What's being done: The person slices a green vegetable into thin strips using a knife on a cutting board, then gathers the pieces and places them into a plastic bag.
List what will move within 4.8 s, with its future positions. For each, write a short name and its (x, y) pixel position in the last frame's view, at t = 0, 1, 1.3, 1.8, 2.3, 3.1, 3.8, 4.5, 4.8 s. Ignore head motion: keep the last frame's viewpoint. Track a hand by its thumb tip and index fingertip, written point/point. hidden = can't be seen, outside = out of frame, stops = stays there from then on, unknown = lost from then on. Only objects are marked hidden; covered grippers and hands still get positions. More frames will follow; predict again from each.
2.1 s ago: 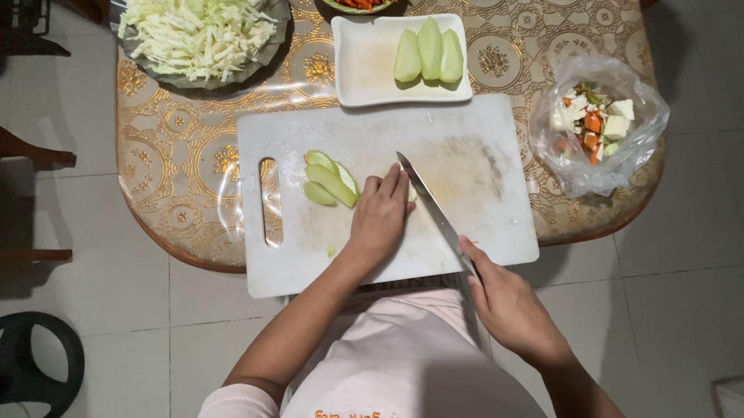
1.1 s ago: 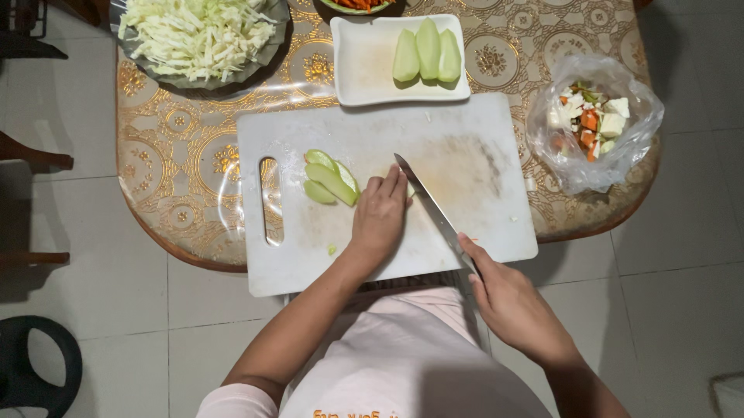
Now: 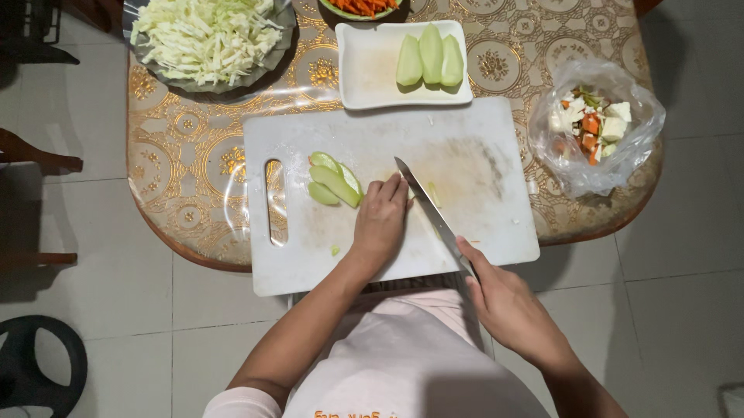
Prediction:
kitchen knife with black and white handle: (437, 219) (436, 221) (419, 199) (439, 217) (438, 229) (452, 210) (467, 212) (505, 236) (502, 233)
pile of thin green vegetable strips: (432, 194) (432, 194) (432, 194) (432, 194) (432, 194) (452, 188) (459, 184) (454, 177) (452, 190)
left hand: (409, 203)/(403, 179) (408, 200)/(404, 185) (408, 202)/(405, 189) (405, 201)/(404, 194) (405, 203)/(405, 196) (428, 200)/(435, 191) (471, 223)/(470, 182) (465, 213)/(460, 180) (419, 183)/(420, 145)
right hand: (472, 281)/(464, 237) (469, 280)/(461, 237) (451, 259)/(443, 216) (472, 279)/(463, 234) (474, 292)/(465, 248) (484, 277)/(477, 236) (492, 266)/(504, 238) (539, 294)/(549, 264) (538, 293)/(536, 266)

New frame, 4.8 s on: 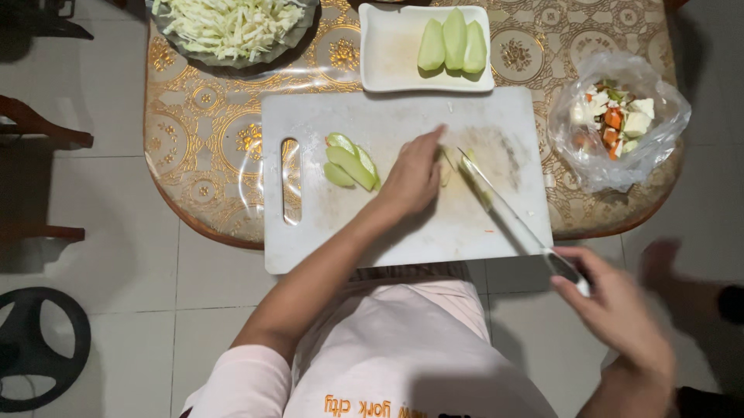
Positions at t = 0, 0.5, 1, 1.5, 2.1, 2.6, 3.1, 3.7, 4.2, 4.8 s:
kitchen knife with black and white handle: (517, 219) (483, 209) (455, 204) (402, 201) (465, 194) (463, 200) (452, 190) (458, 194) (458, 206) (451, 190)
long green vegetable slice: (351, 167) (351, 167) (351, 167) (364, 178) (418, 195) (433, 171) (434, 175) (427, 178) (435, 176) (427, 182)
left hand: (435, 166)/(438, 127) (448, 185)/(446, 138) (408, 183)/(417, 155) (357, 178)/(360, 165) (420, 188)/(430, 185) (427, 190)/(428, 157) (427, 193)/(431, 161) (415, 167)/(412, 164) (432, 184)/(429, 164) (411, 175)/(417, 172)
right hand: (551, 280)/(550, 253) (506, 260)/(508, 240) (482, 264)/(486, 231) (427, 250)/(429, 222) (483, 248)/(486, 221) (488, 261)/(487, 220) (473, 252)/(472, 208) (481, 258)/(480, 212) (486, 273)/(483, 226) (477, 253)/(474, 211)

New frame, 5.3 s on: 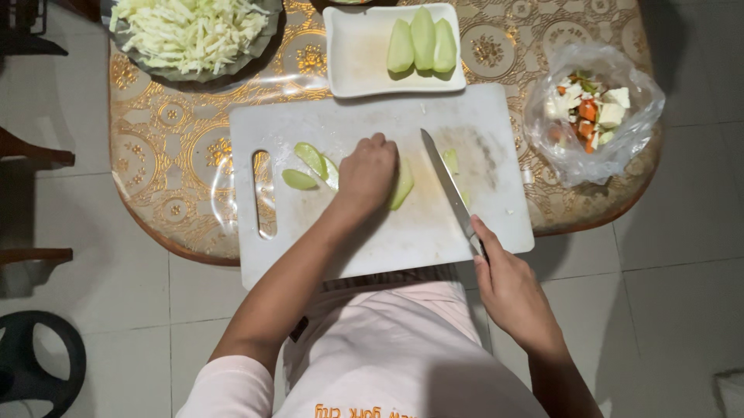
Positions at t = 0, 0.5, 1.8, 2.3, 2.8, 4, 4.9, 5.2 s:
kitchen knife with black and white handle: (452, 195) (440, 202) (424, 192) (411, 175) (425, 192) (427, 197) stops
left hand: (388, 159)/(389, 155) (393, 169)/(394, 166) (400, 183)/(396, 157) (393, 191)/(398, 161) (396, 185)/(398, 159) (398, 177)/(399, 157) (400, 182)/(400, 170) (401, 182)/(401, 169)
right hand: (476, 257)/(477, 214) (467, 264)/(465, 220) (448, 247)/(445, 205) (436, 235)/(432, 194) (452, 251)/(447, 209) (456, 254)/(450, 213) (456, 264)/(451, 221) (450, 263)/(446, 221)

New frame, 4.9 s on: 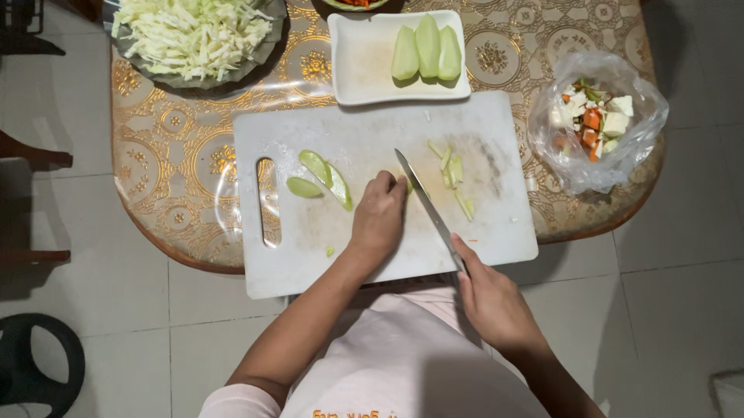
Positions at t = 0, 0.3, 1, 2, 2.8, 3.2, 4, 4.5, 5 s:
kitchen knife with black and white handle: (432, 212) (428, 211) (417, 193) (416, 198) (389, 211) (377, 220) (444, 194) (443, 208) (421, 180)
small oval green vegetable slice: (305, 188) (305, 188) (305, 188) (305, 188) (323, 192) (332, 195) (408, 161) (406, 168) (403, 166)
left hand: (403, 193)/(404, 180) (405, 192)/(404, 179) (404, 194)/(404, 184) (401, 196)/(405, 189) (337, 189)/(327, 167) (333, 201)/(323, 188) (421, 184)/(416, 167) (410, 187)/(410, 171) (409, 183)/(410, 172)
right hand: (461, 276)/(456, 232) (455, 275)/(451, 233) (445, 253)/(441, 212) (440, 260)/(436, 218) (425, 271)/(414, 226) (415, 272)/(403, 228) (469, 255)/(468, 213) (479, 269)/(471, 228) (446, 238)/(442, 202)

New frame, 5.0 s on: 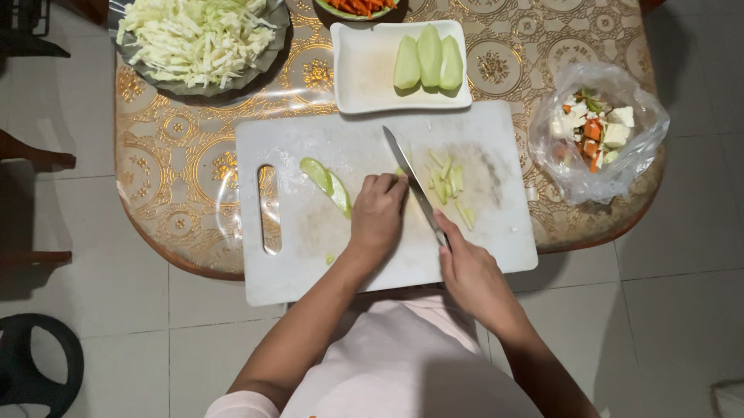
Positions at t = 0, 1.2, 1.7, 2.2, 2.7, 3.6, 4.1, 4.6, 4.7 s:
kitchen knife with black and white handle: (417, 188) (420, 204) (426, 220) (407, 189) (430, 208) (409, 202) (395, 213) (444, 205) (440, 202)
left hand: (406, 191)/(407, 180) (402, 194)/(405, 186) (400, 197)/(400, 189) (400, 201)/(401, 193) (396, 211)/(399, 192) (394, 208)/(399, 190) (375, 198)/(366, 173) (430, 207)/(431, 177) (424, 206)/(426, 175)
right hand: (442, 248)/(439, 211) (446, 262)/(442, 222) (457, 278)/(450, 235) (436, 248)/(430, 210) (461, 271)/(456, 231) (436, 265)/(431, 223) (419, 274)/(417, 230) (456, 263)/(462, 220) (456, 265)/(460, 222)

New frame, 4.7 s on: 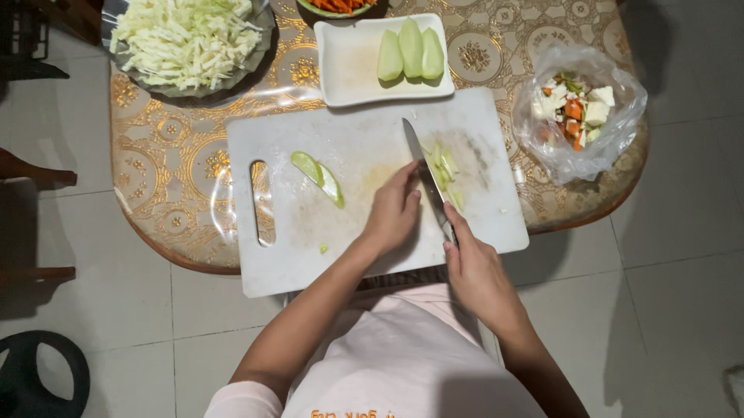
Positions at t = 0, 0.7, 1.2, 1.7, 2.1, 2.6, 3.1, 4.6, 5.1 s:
kitchen knife with black and white handle: (429, 183) (360, 202) (409, 188) (429, 197) (429, 199) (416, 177) (430, 180) (419, 193) (418, 188)
tapered green vegetable slice: (306, 166) (322, 183) (346, 168) (391, 173) (392, 175) (391, 162) (396, 162) (395, 174) (395, 172)
left hand: (415, 191)/(415, 161) (313, 188)/(315, 158) (338, 161)/(343, 147) (384, 159)/(386, 142) (356, 158)/(356, 145) (397, 181)/(395, 161) (398, 178)/(395, 160) (390, 174)/(392, 166) (391, 181)/(390, 163)
right hand: (447, 244)/(450, 202) (395, 250)/(383, 209) (437, 244)/(432, 202) (453, 254)/(452, 209) (460, 255)/(451, 213) (455, 231)/(444, 196) (460, 233)/(453, 194) (451, 244)/(443, 205) (448, 244)/(441, 205)

